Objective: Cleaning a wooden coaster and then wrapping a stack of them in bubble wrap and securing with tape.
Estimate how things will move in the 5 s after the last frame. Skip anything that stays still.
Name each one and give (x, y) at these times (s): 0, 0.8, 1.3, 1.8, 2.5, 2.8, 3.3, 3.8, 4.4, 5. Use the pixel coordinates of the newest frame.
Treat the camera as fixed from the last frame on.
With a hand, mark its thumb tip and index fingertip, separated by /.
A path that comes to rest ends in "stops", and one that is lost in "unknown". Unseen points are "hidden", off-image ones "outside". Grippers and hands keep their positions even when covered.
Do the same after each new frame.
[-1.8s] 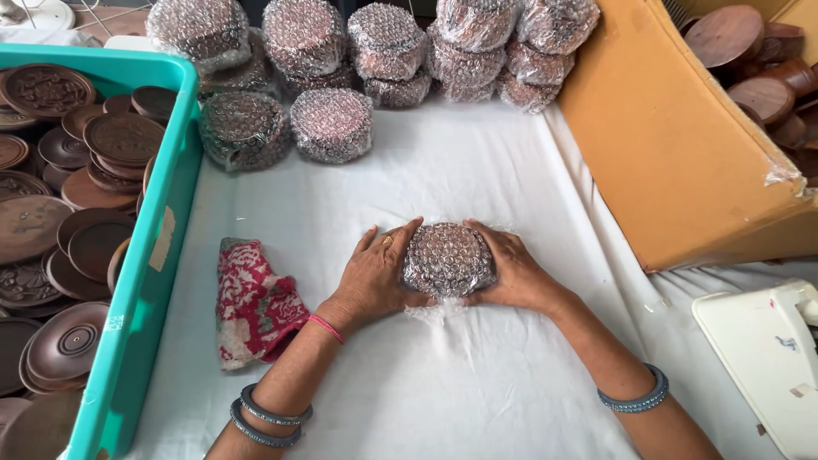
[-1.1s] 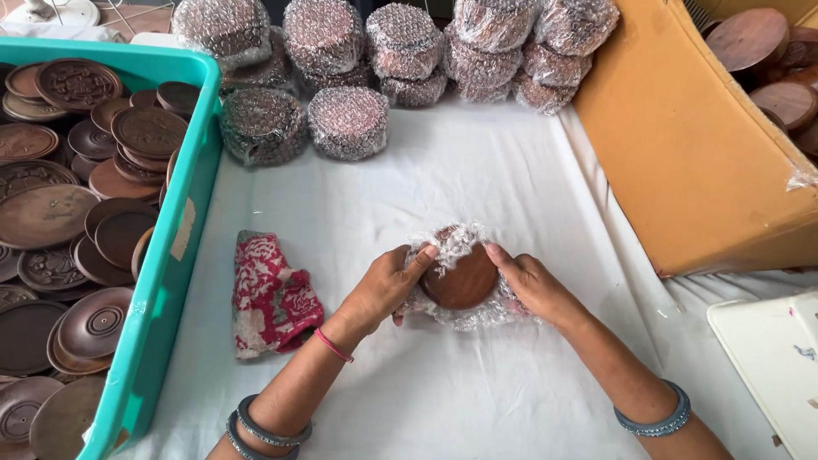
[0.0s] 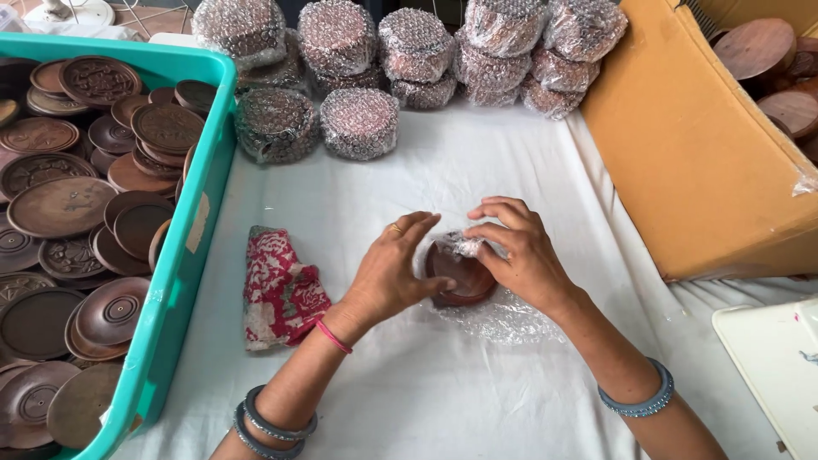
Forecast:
clear bubble wrap sheet: (476, 285) (478, 282) (488, 285) (466, 278) (464, 281) (457, 285) (457, 285) (452, 286) (459, 284) (461, 283)
left hand: (449, 290)/(435, 216) (460, 303)/(468, 263) (457, 299)/(480, 267) (464, 306)/(482, 278) (462, 296)/(470, 268) (396, 254)/(404, 223) (415, 261)/(422, 219) (392, 246)/(401, 240) (433, 262)/(435, 256) (472, 313)/(455, 282)
right hand: (471, 251)/(466, 224) (500, 286)/(501, 277) (518, 257)/(525, 238) (490, 287)/(482, 270) (482, 266)/(472, 235) (480, 270)/(471, 239) (481, 269)/(472, 238) (482, 267)/(474, 238) (479, 269)/(468, 238) (475, 272)/(470, 234)

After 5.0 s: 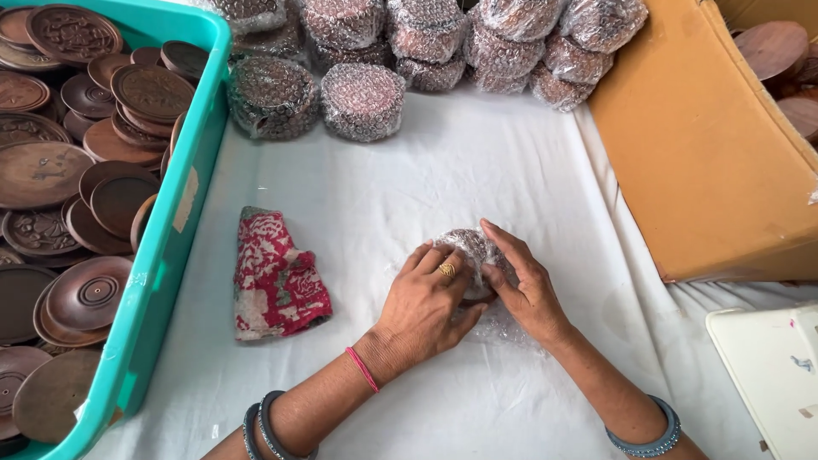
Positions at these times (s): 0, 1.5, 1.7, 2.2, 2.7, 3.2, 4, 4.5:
round wooden coaster stack: (465, 268) (462, 269) (459, 270) (461, 272) (462, 272) (462, 273) (477, 275) (479, 280)
left hand: (480, 308)/(465, 275) (390, 252)/(376, 223) (402, 266)/(386, 260) (406, 274)/(427, 258) (432, 292)/(442, 283) (450, 292)/(462, 209) (477, 269)/(478, 235) (476, 273)/(492, 235)
right hand: (485, 266)/(482, 226) (485, 270)/(457, 252) (483, 269)/(455, 252) (483, 271)/(455, 254) (483, 269)/(454, 252) (480, 269)/(465, 239) (479, 269)/(490, 230) (477, 272)/(483, 245)

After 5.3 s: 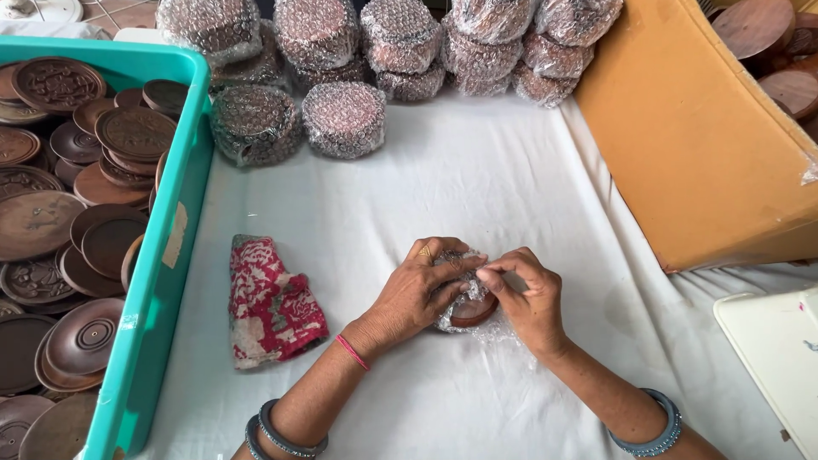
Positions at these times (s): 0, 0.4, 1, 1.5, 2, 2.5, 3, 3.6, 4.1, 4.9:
left hand: (469, 292)/(484, 260) (466, 294)/(481, 265) (462, 283)/(467, 279) (461, 289)/(462, 279) (449, 293)/(474, 285) (450, 290)/(474, 283) (458, 291)/(475, 283) (466, 289)/(478, 286) (471, 278)/(464, 234) (461, 287)/(465, 229)
right hand: (481, 277)/(483, 276) (520, 268)/(487, 269) (465, 319)/(452, 293) (472, 317)/(466, 294) (467, 417)/(459, 385) (524, 368)/(527, 324) (490, 305)/(472, 300) (497, 310)/(489, 303) (462, 283)/(465, 237) (488, 251)/(472, 236)

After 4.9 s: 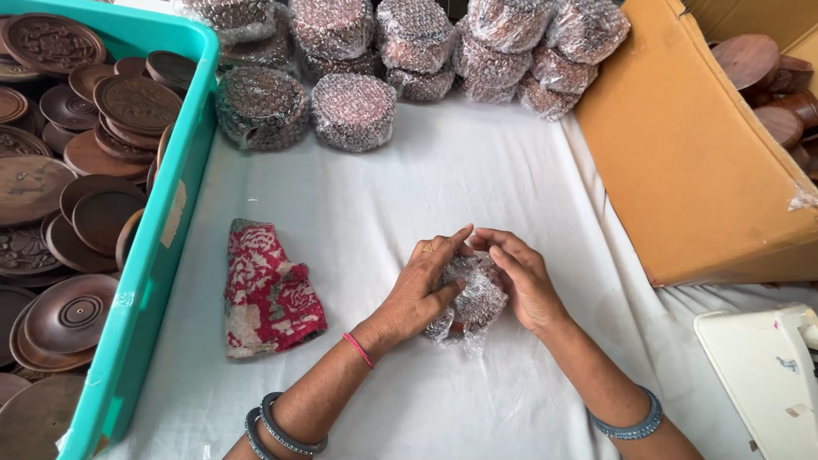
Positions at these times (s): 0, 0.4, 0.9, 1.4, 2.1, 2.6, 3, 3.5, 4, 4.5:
round wooden coaster stack: (468, 295) (460, 297) (454, 296) (449, 296) (453, 297) (454, 301) (450, 298) (452, 302) (453, 299) (451, 296)
clear bubble wrap sheet: (468, 296) (460, 298) (454, 298) (450, 299) (455, 300) (454, 303) (450, 299) (452, 303) (454, 300) (451, 297)
left hand: (465, 285)/(473, 227) (463, 284)/(479, 229) (457, 277)/(459, 212) (434, 337)/(445, 282) (448, 308)/(451, 297) (448, 281)/(440, 267) (412, 272)/(398, 262) (435, 278)/(432, 279) (434, 301)/(433, 283) (454, 321)/(407, 254)
right hand: (492, 251)/(476, 235) (479, 276)/(476, 268) (470, 274)/(466, 246) (460, 283)/(439, 268) (459, 287)/(445, 257) (452, 300)/(449, 259) (450, 296)/(444, 261) (448, 300)/(439, 263) (446, 300)/(435, 283) (444, 296)/(438, 284)

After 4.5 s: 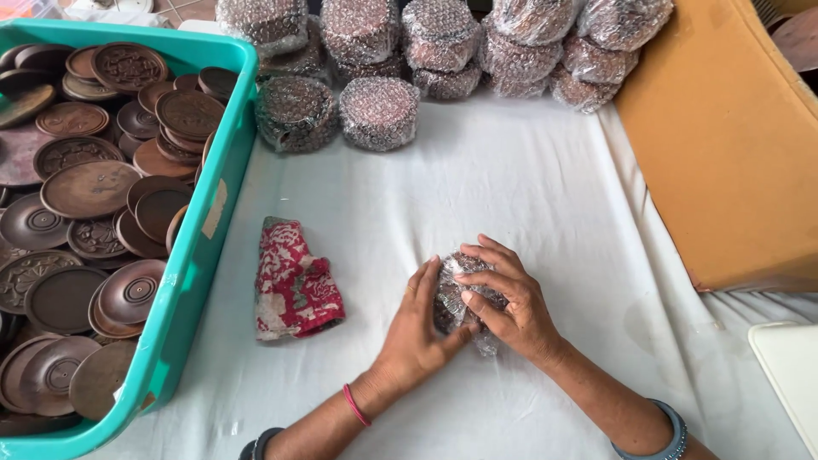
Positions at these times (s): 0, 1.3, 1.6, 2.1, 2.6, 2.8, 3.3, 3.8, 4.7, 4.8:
round wooden coaster stack: (470, 295) (483, 269) (486, 271) (485, 275) (492, 277) (490, 277) (483, 281) stops
clear bubble wrap sheet: (470, 296) (482, 269) (486, 271) (485, 275) (492, 277) (490, 277) (483, 281) stops
left hand: (473, 321)/(428, 255) (470, 318)/(466, 323) (479, 308)/(480, 303) (484, 311)/(483, 247) (484, 310)/(483, 250) (485, 308)/(485, 250) (483, 316)/(492, 259) (480, 315)/(474, 234) (486, 324)/(444, 245) (488, 324)/(452, 247)
right hand: (463, 296)/(457, 283) (475, 269)/(475, 253) (477, 273)/(478, 251) (505, 265)/(489, 257) (512, 276)/(508, 221) (503, 276)/(495, 230) (503, 273)/(508, 224) (481, 287)/(503, 227) (485, 275)/(498, 232) (485, 276)/(494, 233)

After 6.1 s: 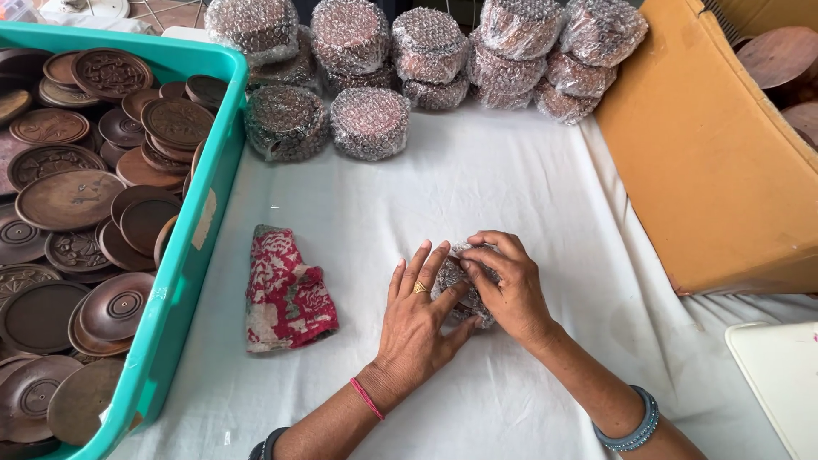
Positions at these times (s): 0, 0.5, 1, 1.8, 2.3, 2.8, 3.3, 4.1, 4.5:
round wooden coaster stack: (463, 286) (466, 288) (474, 288) (474, 289) (470, 290) (470, 287) (482, 291) (474, 282) (474, 282)
clear bubble wrap sheet: (463, 286) (466, 288) (476, 287) (476, 288) (470, 290) (471, 287) (482, 291) (474, 282) (474, 282)
left hand: (475, 325)/(466, 286) (475, 327)/(469, 288) (474, 325)/(466, 290) (480, 328)/(487, 267) (479, 329)/(483, 276) (479, 326)/(486, 275) (476, 325)/(488, 274) (471, 318)/(478, 276) (473, 318)/(480, 275)
right hand: (467, 265)/(461, 254) (473, 266)/(471, 265) (530, 252)/(520, 234) (493, 287)/(492, 266) (492, 286)/(491, 274) (503, 286)/(501, 275) (707, 370)/(713, 358) outside outside

